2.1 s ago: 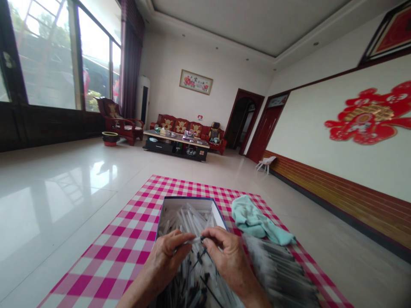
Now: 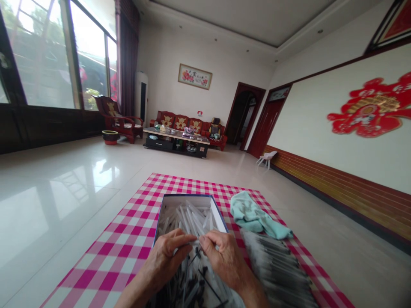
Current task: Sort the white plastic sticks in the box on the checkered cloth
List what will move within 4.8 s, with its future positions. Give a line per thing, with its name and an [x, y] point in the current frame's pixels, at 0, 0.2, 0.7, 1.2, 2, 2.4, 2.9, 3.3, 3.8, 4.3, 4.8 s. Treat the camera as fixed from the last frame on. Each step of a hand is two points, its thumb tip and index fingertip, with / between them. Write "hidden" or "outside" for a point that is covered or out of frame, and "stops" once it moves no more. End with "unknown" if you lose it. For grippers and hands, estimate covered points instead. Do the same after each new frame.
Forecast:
translucent white plastic pen barrel: [195, 242] [194, 241] [190, 237] [186, 233] [187, 234] [185, 232] [184, 232] [200, 253] [206, 277] stops
left hand: [190, 245]/[198, 241] [190, 244]/[198, 241] [188, 240]/[193, 239] [187, 236]/[190, 235] [187, 237]/[190, 235] [184, 236]/[186, 232] [185, 234]/[188, 232] [195, 259]/[201, 252] [200, 283]/[210, 271] [199, 280]/[209, 272] [200, 282]/[212, 278]
right hand: [203, 236]/[208, 257] [205, 232]/[210, 255] [209, 234]/[204, 240] [215, 255]/[205, 251] unknown

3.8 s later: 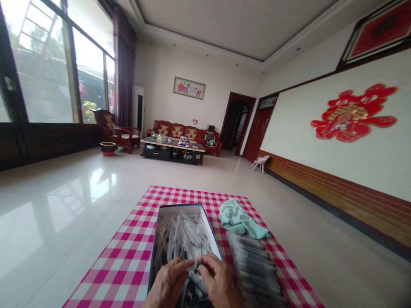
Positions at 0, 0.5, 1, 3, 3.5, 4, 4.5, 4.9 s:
translucent white plastic pen barrel: [192, 266] [192, 266] [193, 266] [184, 264] [179, 263] [185, 255] [188, 257] [191, 260]
left hand: [188, 270]/[195, 262] [187, 270]/[195, 264] [188, 271]/[197, 268] [188, 254]/[185, 247] [183, 266]/[183, 259] [190, 258]/[190, 262] [182, 264]/[188, 258] [186, 267]/[191, 263]
right hand: [202, 267]/[195, 265] [201, 266]/[194, 264] [198, 265]/[195, 268] [183, 267]/[166, 289] [206, 262]/[199, 263] unknown

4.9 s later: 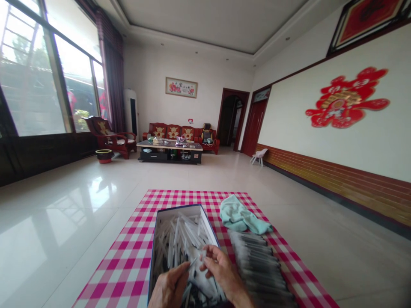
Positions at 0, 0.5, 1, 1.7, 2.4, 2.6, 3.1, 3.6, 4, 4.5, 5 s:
translucent white plastic pen barrel: [192, 264] [196, 266] [196, 269] [196, 277] [197, 278] [197, 278] [197, 276] [195, 275] [196, 276] [190, 263] [186, 259]
left hand: [186, 272]/[192, 266] [192, 275]/[199, 277] [193, 276]/[198, 284] [194, 280]/[181, 299] [193, 281]/[188, 303] [191, 281]/[190, 297] [194, 280]/[185, 301] [191, 280]/[185, 299] [187, 284]/[192, 291] [190, 269]/[184, 289] [186, 263]/[186, 279]
right hand: [205, 258]/[202, 250] [208, 251]/[208, 251] [204, 260]/[205, 259] [208, 274]/[198, 278] [205, 270]/[198, 280] [204, 269]/[199, 280] [207, 270]/[199, 272] [201, 254]/[202, 266] [201, 252]/[202, 272] [215, 233]/[213, 250] [207, 274]/[205, 277]

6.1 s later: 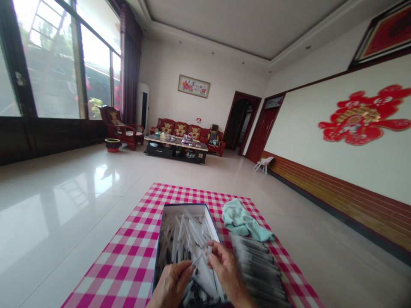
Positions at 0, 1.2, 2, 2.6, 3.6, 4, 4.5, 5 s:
translucent white plastic pen barrel: [196, 260] [200, 275] [199, 274] [206, 263] [202, 266] stops
left hand: [195, 265]/[195, 279] [197, 276]/[200, 295] [190, 283]/[194, 288] [202, 268]/[202, 288] [193, 274]/[202, 269] [194, 271]/[201, 275] [200, 264]/[197, 281] [197, 267]/[201, 277]
right hand: [209, 253]/[207, 245] [207, 260]/[205, 270] [205, 250]/[202, 269] [216, 241]/[206, 245] [206, 247]/[201, 251] [206, 244]/[201, 245] [211, 241]/[202, 242] [210, 244]/[201, 248]

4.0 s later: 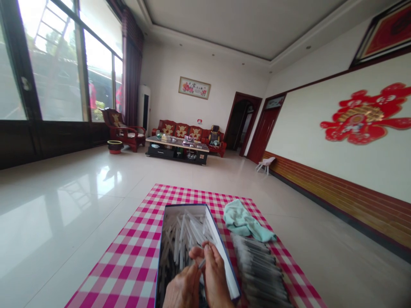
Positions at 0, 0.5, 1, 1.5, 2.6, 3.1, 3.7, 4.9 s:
translucent white plastic pen barrel: [201, 265] [202, 260] [202, 263] [204, 259] [217, 255] [207, 254] [205, 255] [203, 259]
left hand: [196, 271]/[202, 275] [201, 263]/[198, 281] [198, 267]/[202, 276] [199, 265]/[203, 270] [204, 263]/[201, 286] [198, 268]/[197, 284] [193, 274]/[201, 266] [197, 261]/[199, 265]
right hand: [207, 244]/[202, 245] [211, 241]/[203, 242] [211, 244]/[202, 248] [216, 243]/[205, 245] [223, 242]/[222, 243] [209, 248]/[208, 249] [209, 248]/[206, 248] [215, 242]/[211, 241]

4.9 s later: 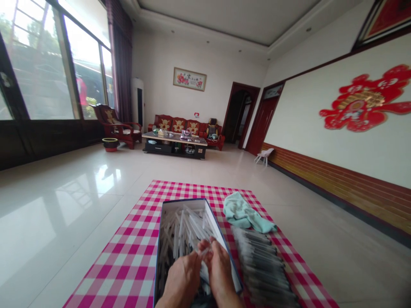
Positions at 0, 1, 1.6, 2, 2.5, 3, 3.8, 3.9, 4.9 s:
translucent white plastic pen barrel: [204, 255] [182, 266] [201, 253] [209, 249] [182, 245] [186, 246] [194, 254] [194, 254] [195, 259]
left hand: [197, 257]/[200, 261] [182, 250]/[182, 246] [188, 247]/[187, 247] [202, 262]/[207, 258] [186, 250]/[188, 234] [189, 250]/[190, 249] [195, 260]/[199, 258] [194, 260]/[198, 261] [195, 260]/[194, 272]
right hand: [215, 237]/[211, 236] [186, 289]/[187, 280] [217, 255]/[214, 256] [221, 238]/[217, 237] [209, 248]/[205, 253] [206, 243]/[205, 246] [202, 253]/[196, 249] [202, 254]/[195, 251] [200, 258]/[198, 257]

